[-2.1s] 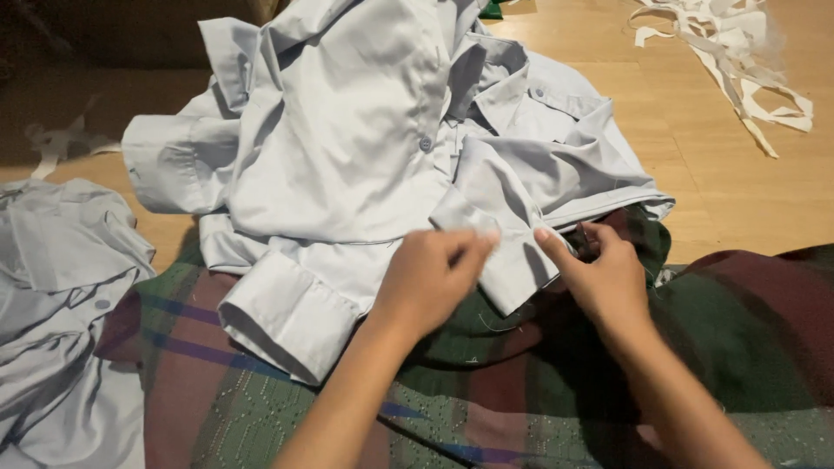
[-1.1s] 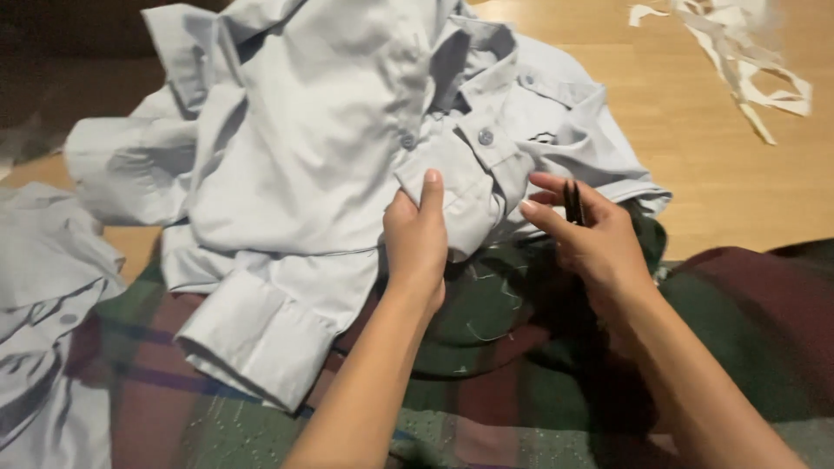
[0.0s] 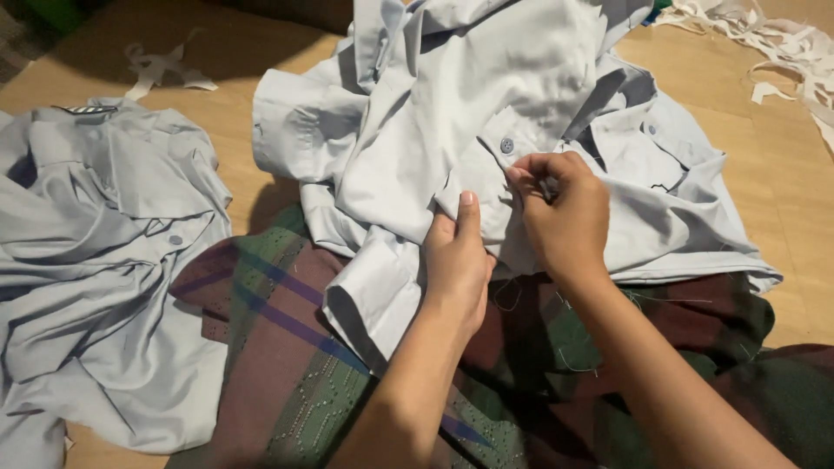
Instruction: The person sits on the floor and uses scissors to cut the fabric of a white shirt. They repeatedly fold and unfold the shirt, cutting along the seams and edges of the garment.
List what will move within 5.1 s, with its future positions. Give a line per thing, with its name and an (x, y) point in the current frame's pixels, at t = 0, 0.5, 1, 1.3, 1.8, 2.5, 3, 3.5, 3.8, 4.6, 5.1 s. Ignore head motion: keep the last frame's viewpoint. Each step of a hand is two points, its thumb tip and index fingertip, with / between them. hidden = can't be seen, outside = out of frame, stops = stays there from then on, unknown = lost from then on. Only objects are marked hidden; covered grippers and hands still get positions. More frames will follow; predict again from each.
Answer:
pale blue-white button shirt: (482, 156) (492, 128) (493, 126) (489, 121) (487, 126) (483, 122) (483, 124) (483, 125) (486, 122) (492, 129) (496, 129)
small black thread snips: (549, 189) (580, 203) (548, 189) (543, 178) (539, 176) (536, 176) (537, 181) (536, 179) (544, 176) (536, 191) (533, 194)
left hand: (472, 192)/(459, 193) (542, 194)/(554, 147) (486, 179)/(490, 148) (487, 177)/(491, 155) (487, 178)/(492, 152) (487, 178)/(493, 148) (486, 179)/(494, 151) (487, 180)/(495, 153) (489, 179)/(497, 154) (502, 182)/(495, 160) (498, 185)/(499, 160)
right hand: (509, 177)/(513, 176) (556, 188)/(546, 182) (538, 206)/(546, 158) (526, 192)/(530, 160) (524, 189)/(525, 161) (521, 188)/(519, 160) (521, 189)/(522, 162) (518, 185)/(525, 156) (519, 175)/(529, 147) (517, 197)/(523, 169) (515, 202)/(524, 174)

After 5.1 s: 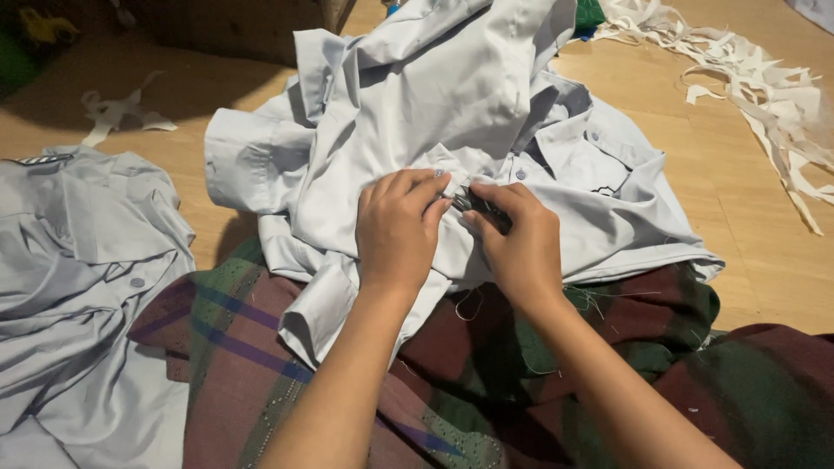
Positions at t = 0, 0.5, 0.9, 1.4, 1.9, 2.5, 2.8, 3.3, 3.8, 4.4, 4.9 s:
pale blue-white button shirt: (440, 150) (438, 150) (438, 148) (435, 144) (432, 149) (434, 149) (435, 149) (437, 145) (456, 126) (461, 139) (449, 162)
small black thread snips: (482, 207) (481, 206) (487, 187) (512, 208) (471, 201) (465, 201) (462, 199) (525, 207) (529, 204) (534, 212) (616, 255)
left hand: (449, 202)/(447, 179) (452, 199)/(447, 179) (454, 200)/(448, 182) (462, 204)/(460, 185) (441, 190)/(434, 195) (438, 187)/(435, 192) (440, 187)/(437, 191) (467, 196)/(446, 184) (479, 182)/(477, 173) (467, 161)/(458, 172) (432, 164)/(439, 170)
right hand: (466, 216)/(471, 189) (462, 215)/(471, 185) (464, 193)/(476, 165) (486, 207)/(501, 181) (458, 214)/(461, 184) (461, 213)/(455, 191) (460, 210)/(454, 188) (508, 208)/(516, 186) (513, 209)/(521, 184) (505, 205)/(509, 182) (693, 254)/(707, 269)

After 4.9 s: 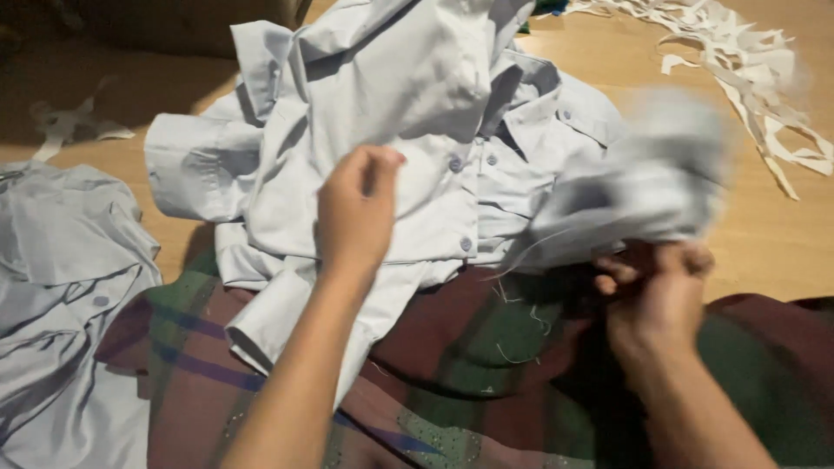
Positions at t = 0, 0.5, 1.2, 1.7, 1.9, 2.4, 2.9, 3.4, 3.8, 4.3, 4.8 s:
pale blue-white button shirt: (417, 156) (448, 161) (443, 169) (442, 161) (423, 159) (451, 146) (454, 154) (457, 162) (460, 159) (436, 171) (428, 173)
small black thread snips: (590, 241) (671, 276) (628, 215) (587, 185) (582, 195) (599, 206) (610, 217) (596, 213) (590, 216) (533, 223) (527, 246)
left hand: (389, 161)/(400, 167) (536, 230)/(546, 202) (521, 157)/(516, 164) (513, 157)/(480, 125) (502, 136)/(460, 113) (552, 147)/(533, 161) (561, 227)/(538, 233) (548, 248)/(528, 244) (557, 207)/(551, 201) (467, 196)/(460, 222) (486, 242)/(464, 254)
right hand: (667, 235)/(682, 249) (640, 246)/(637, 251) (606, 194)/(584, 203) (552, 185)/(549, 179) (557, 199)/(551, 192) (573, 187)/(564, 192) (574, 203)/(571, 210) (572, 185)/(566, 190) (559, 193)/(556, 212) (503, 221)/(496, 207) (505, 256)/(522, 231)

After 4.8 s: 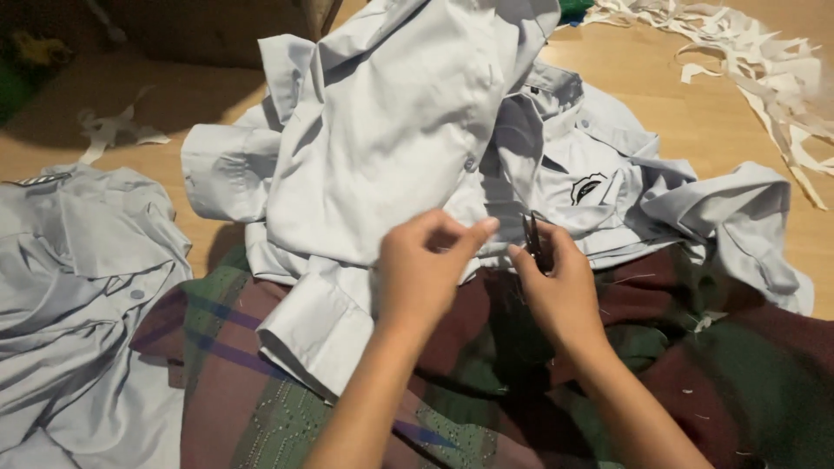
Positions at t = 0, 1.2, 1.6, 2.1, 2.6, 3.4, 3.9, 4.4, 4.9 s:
pale blue-white button shirt: (437, 169) (457, 167) (454, 164) (452, 163) (455, 158) (457, 158) (455, 159) (461, 164) (460, 176)
small black thread snips: (534, 241) (585, 210) (645, 222) (732, 248) (577, 288) (543, 216) (599, 209) (591, 234) (543, 206)
left hand: (491, 233)/(470, 245) (567, 186)/(550, 216) (532, 191)/(541, 213) (543, 207)/(538, 210) (549, 210)/(551, 224) (530, 235)/(533, 238) (548, 269)/(537, 278) (567, 196)/(586, 171) (458, 117)/(455, 133)
right hand: (512, 250)/(529, 226) (561, 211)/(564, 207) (618, 208)/(609, 224) (711, 215)/(706, 226) (551, 280)/(552, 301) (543, 226)/(538, 208) (579, 198)/(592, 184) (587, 178)/(575, 197) (505, 219)/(511, 195)

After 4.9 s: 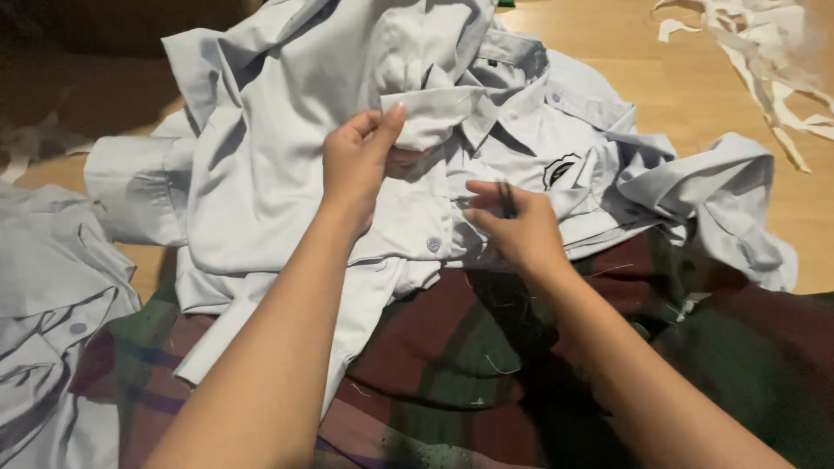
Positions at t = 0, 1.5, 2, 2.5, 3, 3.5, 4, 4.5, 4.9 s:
pale blue-white button shirt: (410, 176) (404, 169) (400, 133) (417, 133) (398, 112) (394, 107) (386, 109) (390, 115) (412, 113)
small black thread snips: (507, 202) (664, 219) (549, 148) (681, 167) (496, 172) (506, 158) (497, 146) (550, 150) (546, 209)
left hand: (401, 109)/(402, 126) (365, 97)/(392, 110) (462, 170)/(429, 188) (462, 170)/(438, 179) (438, 153)/(467, 122) (440, 151)/(467, 116) (432, 151)/(463, 107) (436, 151)/(457, 115) (458, 171)/(448, 167)
right hand: (466, 219)/(473, 191) (634, 197)/(644, 190) (530, 163)/(529, 131) (650, 155)/(696, 141) (488, 181)/(482, 148) (487, 151)/(491, 158) (480, 146)/(483, 145) (524, 140)/(521, 162) (504, 221)/(495, 206)

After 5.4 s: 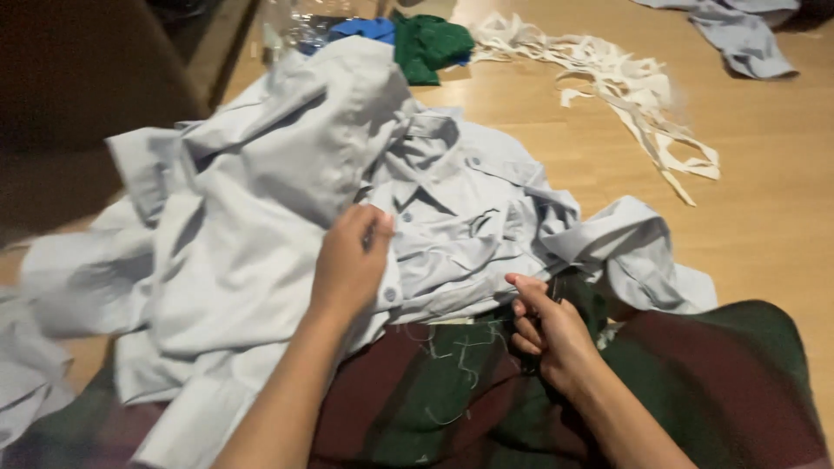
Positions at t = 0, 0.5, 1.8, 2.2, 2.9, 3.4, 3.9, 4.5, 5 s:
pale blue-white button shirt: (352, 195) (326, 235) (335, 210) (345, 218) (320, 239) (308, 240) stops
small black thread snips: (550, 300) (536, 289) (481, 307) (502, 293) (473, 298) (456, 262) (456, 258) (427, 293) (420, 302)
left hand: (388, 224)/(386, 228) (268, 267)/(171, 234) (413, 273)/(427, 223) (384, 279)/(383, 270) (391, 285)/(393, 284) (372, 296)/(381, 298) (366, 294)/(373, 278) (361, 281)/(376, 282) (359, 282)/(376, 283)
right hand: (525, 282)/(509, 278) (509, 287)/(497, 281) (449, 312)/(460, 275) (461, 292)/(470, 267) (430, 287)/(451, 261) (400, 275)/(415, 271) (421, 256)/(435, 253) (404, 307)/(411, 272) (395, 310)/(400, 278)

